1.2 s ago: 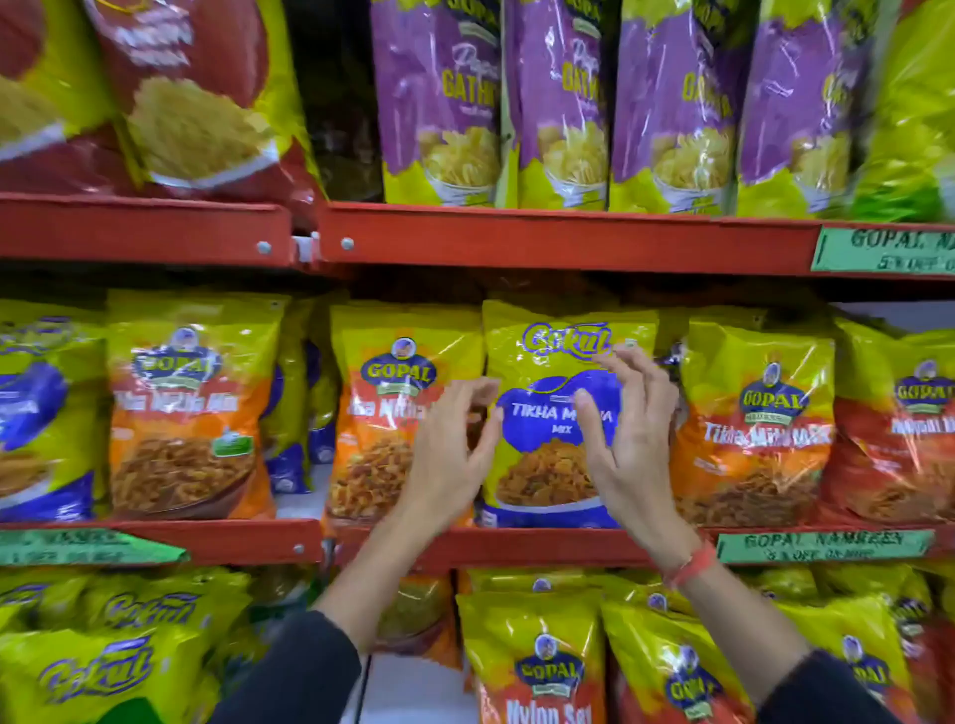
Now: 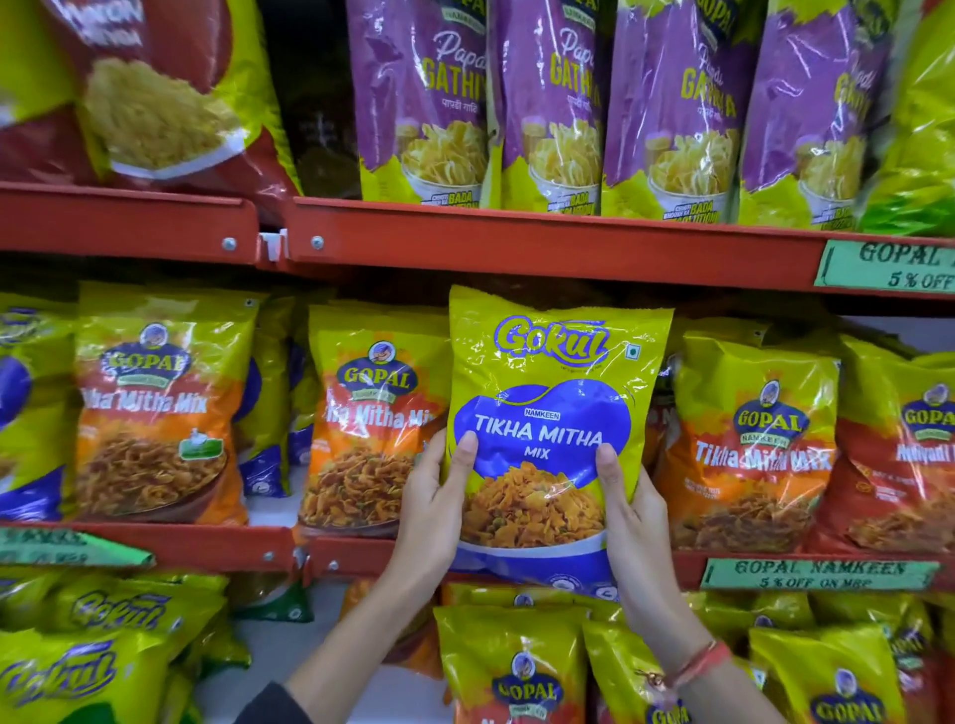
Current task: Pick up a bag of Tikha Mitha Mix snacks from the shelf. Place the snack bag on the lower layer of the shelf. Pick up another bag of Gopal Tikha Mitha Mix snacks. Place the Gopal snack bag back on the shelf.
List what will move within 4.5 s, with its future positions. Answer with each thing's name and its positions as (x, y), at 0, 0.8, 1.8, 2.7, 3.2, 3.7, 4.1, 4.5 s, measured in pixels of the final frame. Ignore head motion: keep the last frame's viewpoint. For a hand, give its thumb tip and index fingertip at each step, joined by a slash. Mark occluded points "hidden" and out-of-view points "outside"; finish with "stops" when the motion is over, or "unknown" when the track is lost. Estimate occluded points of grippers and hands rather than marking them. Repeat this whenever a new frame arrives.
yellow and blue Gokul Tikha Mitha Mix bag: (543, 440) outside outside stops
yellow and orange Gopal Tikha Mitha Mix bag: (158, 405) (158, 405) (158, 405) (157, 401) (209, 461) (359, 477) (530, 418) (554, 428)
left hand: (473, 437)/(486, 420) outside (201, 676)/(232, 669) (62, 427)/(91, 413) (68, 485)/(122, 464) (243, 497)/(288, 495) (459, 427)/(464, 414) (498, 436)/(492, 423)
right hand: (604, 447)/(589, 434) outside (281, 643)/(280, 643) (142, 459)/(208, 428) (238, 498)/(273, 495) (410, 509)/(408, 509) (587, 431)/(611, 415) (597, 436)/(601, 425)

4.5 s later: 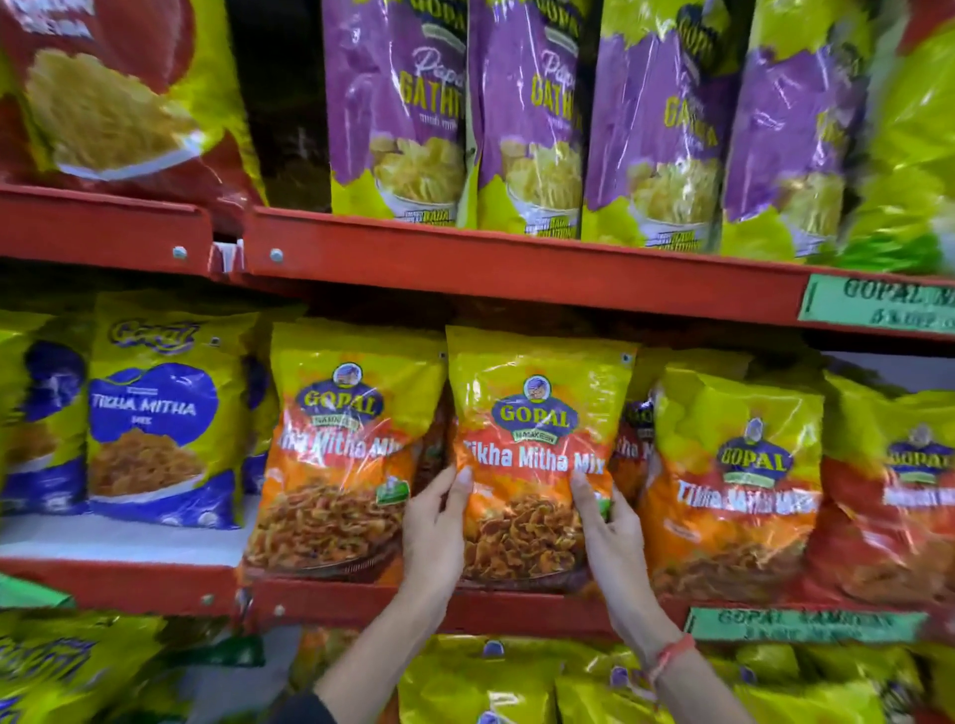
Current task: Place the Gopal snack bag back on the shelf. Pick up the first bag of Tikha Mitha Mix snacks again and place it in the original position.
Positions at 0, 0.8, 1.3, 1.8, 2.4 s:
left hand: (471, 468)/(466, 453) (270, 604)/(312, 600) outside outside outside
right hand: (575, 472)/(580, 458) (414, 649)/(393, 619) outside outside outside

